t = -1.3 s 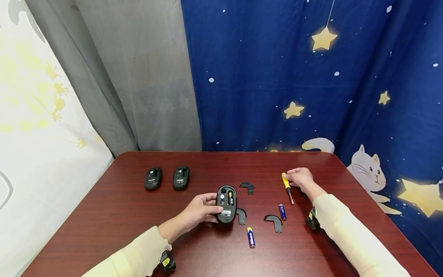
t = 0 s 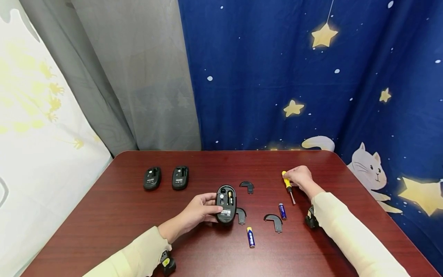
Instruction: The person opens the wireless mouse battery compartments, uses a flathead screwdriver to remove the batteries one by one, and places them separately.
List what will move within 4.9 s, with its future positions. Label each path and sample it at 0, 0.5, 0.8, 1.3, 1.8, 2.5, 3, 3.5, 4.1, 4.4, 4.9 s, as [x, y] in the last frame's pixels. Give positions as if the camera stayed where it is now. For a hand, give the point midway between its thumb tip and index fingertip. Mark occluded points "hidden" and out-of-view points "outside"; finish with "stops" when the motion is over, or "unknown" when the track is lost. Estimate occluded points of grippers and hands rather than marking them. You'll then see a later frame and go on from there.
yellow-handled flathead screwdriver: [288, 185] [286, 178] [281, 174] [270, 174] [261, 175] [251, 171] [244, 168] [239, 171] [235, 178] [234, 180] [237, 173]
right hand: [281, 177] [280, 168] [275, 164] [264, 163] [257, 161] [249, 156] [244, 154] [237, 160] [231, 172] [229, 176] [232, 161]

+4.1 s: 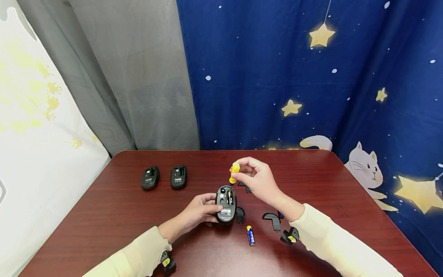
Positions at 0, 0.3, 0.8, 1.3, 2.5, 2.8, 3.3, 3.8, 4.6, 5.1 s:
black wireless mouse: [226, 204] [226, 205] [226, 209] [227, 212] [227, 209] [227, 209] [227, 210] stops
yellow-handled flathead screwdriver: [233, 177] [232, 179] [235, 172] [236, 173] [241, 170] [239, 171] [238, 173] [239, 172] [240, 176] [243, 170]
black and gold battery: [230, 198] [231, 199] [232, 203] stops
right hand: [229, 171] [227, 175] [230, 161] [232, 160] [239, 157] [238, 157] [235, 161] [235, 160] [237, 167] [241, 159]

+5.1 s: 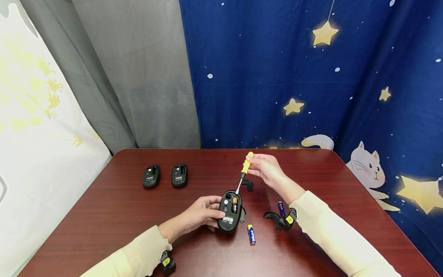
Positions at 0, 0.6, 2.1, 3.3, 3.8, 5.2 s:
yellow-handled flathead screwdriver: [245, 169] [262, 162] [293, 173] [291, 179] [291, 180] hidden
right hand: [243, 158] [261, 149] [290, 164] [286, 172] [287, 173] [254, 166]

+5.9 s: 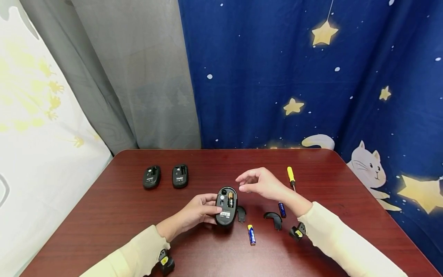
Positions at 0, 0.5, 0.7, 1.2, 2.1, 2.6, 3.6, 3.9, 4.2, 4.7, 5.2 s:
black and gold battery: [231, 200] [231, 200] [231, 201] [231, 202] [232, 202] [232, 197] [254, 175] [260, 172] [264, 172] [268, 177] [268, 180]
right hand: [234, 186] [228, 196] [227, 197] [227, 199] [228, 198] [229, 192] [248, 168] [255, 165] [262, 167] [265, 171] [265, 175]

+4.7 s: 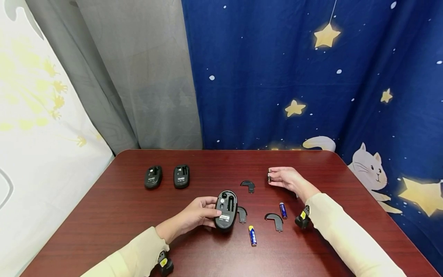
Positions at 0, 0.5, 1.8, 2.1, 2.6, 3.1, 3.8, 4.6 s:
black wireless mouse: [226, 210] [224, 207] [218, 185] [217, 179] [215, 175] stops
left hand: [219, 210] [217, 207] [211, 184] [211, 177] [209, 173] [207, 172] [205, 172] [203, 173]

